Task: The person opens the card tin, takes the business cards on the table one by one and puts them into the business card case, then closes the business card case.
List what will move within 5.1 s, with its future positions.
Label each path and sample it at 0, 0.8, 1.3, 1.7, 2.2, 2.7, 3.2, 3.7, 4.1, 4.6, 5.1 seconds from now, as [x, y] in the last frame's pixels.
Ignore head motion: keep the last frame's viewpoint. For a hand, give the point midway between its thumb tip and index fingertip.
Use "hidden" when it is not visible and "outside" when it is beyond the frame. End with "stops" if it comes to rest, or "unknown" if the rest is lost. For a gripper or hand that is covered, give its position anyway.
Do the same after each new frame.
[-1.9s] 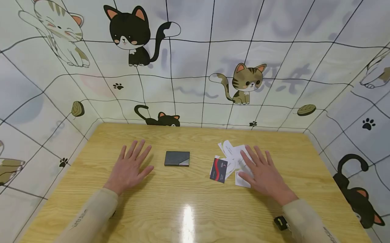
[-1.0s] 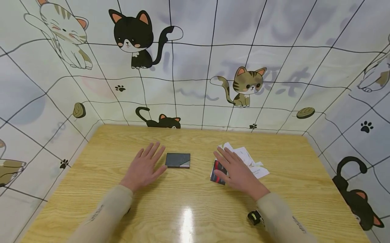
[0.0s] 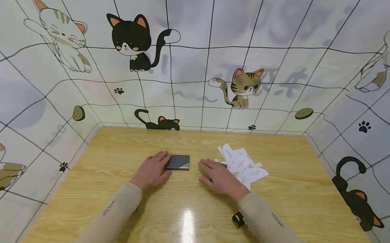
left hand: [173, 163] [173, 163] [175, 164] [175, 164] [175, 164] [175, 164] [174, 157] [172, 151] stops
right hand: [202, 171] [198, 172] [195, 172] stops

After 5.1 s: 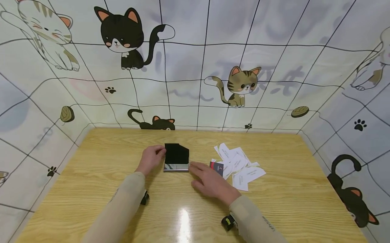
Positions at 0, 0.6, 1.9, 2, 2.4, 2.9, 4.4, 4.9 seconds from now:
dark business card with red stripe: [217, 169] [217, 169] [215, 174] [215, 173] [215, 173] [217, 173] [202, 161] [194, 160]
right hand: [194, 174] [219, 165] [220, 171] [220, 170] [220, 171] [225, 168] [215, 163] [207, 162]

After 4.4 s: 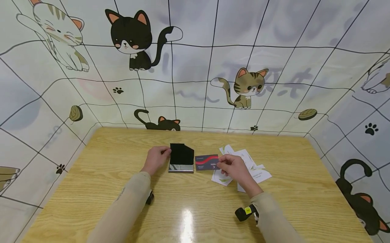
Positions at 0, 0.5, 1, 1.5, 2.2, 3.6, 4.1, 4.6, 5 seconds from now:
dark business card with red stripe: [207, 163] [199, 161] [194, 159] [189, 157] [183, 158] [182, 157] [182, 159] stops
right hand: [220, 164] [212, 163] [205, 161] [201, 159] [195, 160] [195, 160] [196, 160] [195, 161] [191, 161]

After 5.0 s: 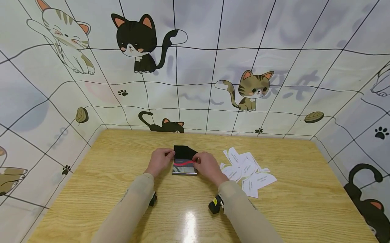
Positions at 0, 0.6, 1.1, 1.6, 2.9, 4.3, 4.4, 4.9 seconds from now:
white business card: hidden hidden [224, 176] [224, 176] [227, 176] [211, 165] [209, 164] [200, 161]
right hand: [195, 163] [200, 163] [220, 163] [230, 167] [239, 170] [224, 162] [222, 161] [212, 159]

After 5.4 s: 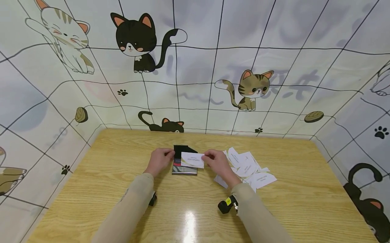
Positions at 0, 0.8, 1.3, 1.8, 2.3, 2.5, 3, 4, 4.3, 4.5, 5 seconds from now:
white business card: [193, 160] [187, 157] [185, 159] [185, 161] stops
right hand: [204, 158] [199, 155] [198, 155] [197, 156] [197, 159] [197, 160] [197, 161] [214, 161] [222, 163] [225, 166] [229, 174]

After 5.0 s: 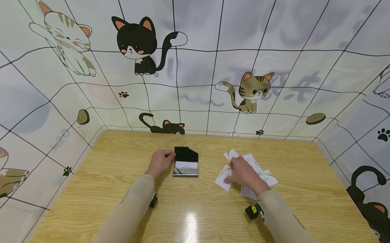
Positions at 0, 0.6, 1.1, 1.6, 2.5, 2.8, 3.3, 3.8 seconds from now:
white business card: [225, 178] [225, 178] [226, 176] [226, 174] [217, 164] [212, 162] [202, 161] [195, 161]
right hand: [230, 176] [231, 175] [232, 171] [233, 165] [228, 160] [224, 159] [214, 159] [207, 160]

